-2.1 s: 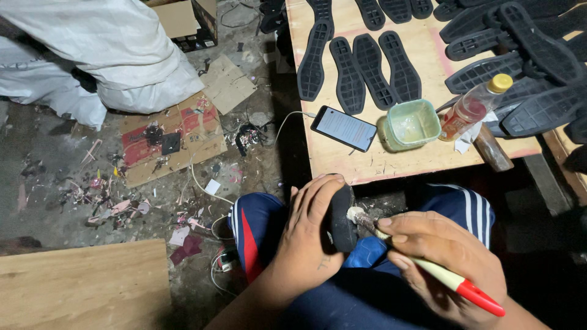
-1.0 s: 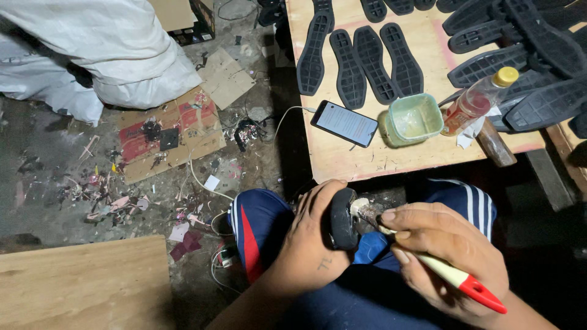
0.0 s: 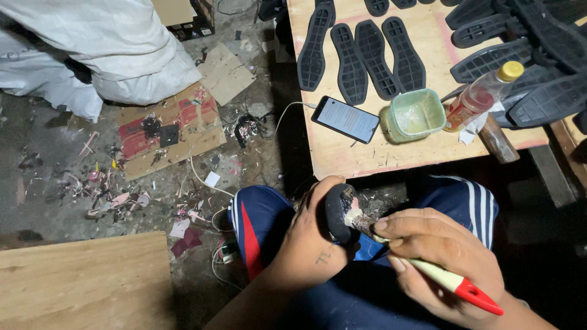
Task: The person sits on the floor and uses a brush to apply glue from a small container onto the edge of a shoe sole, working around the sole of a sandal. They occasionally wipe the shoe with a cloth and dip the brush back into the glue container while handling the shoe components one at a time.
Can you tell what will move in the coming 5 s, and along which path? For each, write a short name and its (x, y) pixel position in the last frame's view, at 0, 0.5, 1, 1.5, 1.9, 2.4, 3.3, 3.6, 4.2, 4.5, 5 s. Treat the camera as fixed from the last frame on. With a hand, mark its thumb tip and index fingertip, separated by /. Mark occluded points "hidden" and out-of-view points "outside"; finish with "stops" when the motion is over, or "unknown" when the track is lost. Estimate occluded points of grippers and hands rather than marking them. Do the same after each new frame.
black shoe with brown-trimmed strap and pink underside: (341, 215) (342, 217) (342, 215) (341, 218) (313, 221) (312, 227) (346, 213) (346, 214) (338, 213) stops
cream brush with red-tipped handle: (425, 265) (424, 259) (421, 264) (422, 248) (456, 108) (410, 114) (468, 177) (449, 223) (444, 202) (445, 208) (440, 220)
left hand: (352, 235)/(343, 183) (358, 239)/(344, 181) (363, 241)/(342, 182) (362, 252)/(355, 204) (327, 262)/(308, 186) (327, 269)/(306, 200) (355, 262)/(333, 164) (355, 264)/(332, 162) (347, 256)/(328, 172) (350, 258)/(330, 172) (351, 258)/(330, 166)
right hand: (390, 260)/(396, 248) (391, 253)/(395, 241) (386, 255)/(394, 245) (394, 244)/(395, 234) (442, 112)/(443, 106) (399, 117)/(403, 109) (469, 180)/(460, 165) (439, 222)/(436, 204) (442, 205)/(431, 191) (430, 217)/(428, 197) (423, 227)/(421, 208)

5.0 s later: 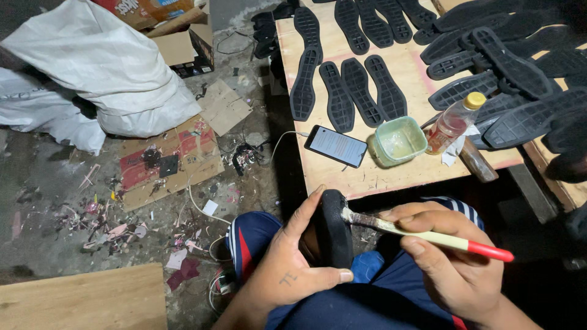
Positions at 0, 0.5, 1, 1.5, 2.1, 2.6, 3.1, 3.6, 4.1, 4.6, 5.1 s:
cream brush with red-tipped handle: (427, 236) (428, 240) (423, 235) (420, 239) (418, 247) (434, 233) (423, 232) (423, 235) (421, 239) (420, 245) (433, 220)
left hand: (346, 278)/(322, 189) (346, 278)/(321, 184) (350, 278)/(325, 183) (349, 275)/(322, 181) (347, 268)/(320, 177) (352, 269)/(314, 174) (353, 270)/(318, 173) (351, 263)/(319, 170) (348, 253)/(324, 172) (341, 243)/(320, 173) (331, 236)/(321, 177)
right hand: (412, 244)/(408, 225) (405, 248)/(407, 228) (405, 243)/(404, 223) (404, 246)/(401, 227) (402, 255)/(399, 238) (399, 232)/(401, 217) (389, 232)/(388, 216) (390, 236)/(388, 221) (390, 242)/(386, 226) (390, 247)/(386, 233) (393, 226)/(392, 209)

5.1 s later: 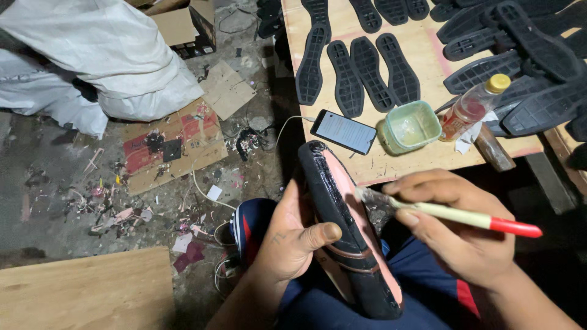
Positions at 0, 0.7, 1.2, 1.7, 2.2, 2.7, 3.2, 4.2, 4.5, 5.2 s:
black shoe with brown-trimmed strap and pink underside: (348, 229) (318, 223) (324, 227) (324, 228) (323, 227) (323, 227) (319, 237) (318, 198) (325, 209) (323, 209)
cream brush with red-tipped handle: (447, 213) (415, 205) (406, 203) (403, 214) (399, 225) (404, 233) (427, 180) (374, 290) (414, 200) (396, 247)
left hand: (338, 228)/(328, 166) (289, 205)/(321, 184) (317, 238)/(320, 173) (318, 234)/(320, 175) (316, 228)/(318, 174) (315, 227)/(315, 174) (290, 240)/(327, 190) (293, 186)/(331, 175) (309, 203)/(329, 167) (318, 208)/(314, 163)
right hand: (403, 218)/(403, 201) (392, 209)/(389, 193) (383, 207)/(382, 188) (381, 219)/(379, 203) (379, 230)/(375, 216) (382, 240)/(378, 229) (400, 187)/(398, 175) (357, 269)/(357, 255) (396, 205)/(397, 193) (387, 246)/(386, 236)

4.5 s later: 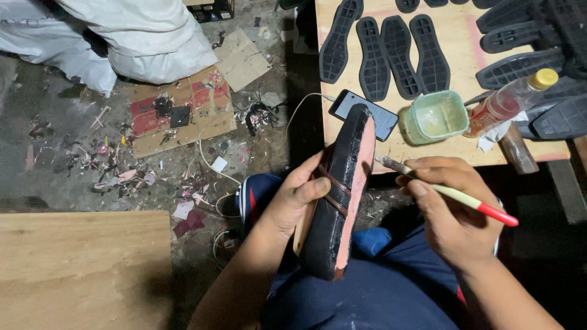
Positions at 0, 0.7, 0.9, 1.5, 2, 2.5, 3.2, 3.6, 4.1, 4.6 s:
black shoe with brown-trimmed strap and pink underside: (338, 192) (335, 192) (326, 187) (318, 188) (264, 208) (310, 186) (280, 190) (282, 192) (321, 195) (330, 192)
cream brush with red-tipped handle: (445, 191) (415, 237) (470, 183) (443, 156) stops
small white cloth: (493, 135) (493, 135) (493, 135) (493, 135) (493, 135) (517, 141) (553, 151) (468, 219) (470, 214) (493, 207)
left hand: (324, 184)/(345, 150) (331, 190)/(330, 144) (333, 202)/(316, 144) (325, 204)/(301, 152) (229, 205)/(277, 189) (308, 208)/(282, 155) (251, 207)/(288, 192) (254, 205)/(287, 187) (320, 216)/(317, 184) (335, 216)/(328, 175)
right hand: (412, 196)/(415, 184) (396, 236)/(397, 226) (442, 184)/(439, 180) (432, 150)/(455, 143) (464, 142)/(476, 140) (494, 127)/(508, 119) (551, 154)/(552, 159) (477, 237)/(490, 218) (478, 208)/(488, 207) (508, 223)/(511, 213)

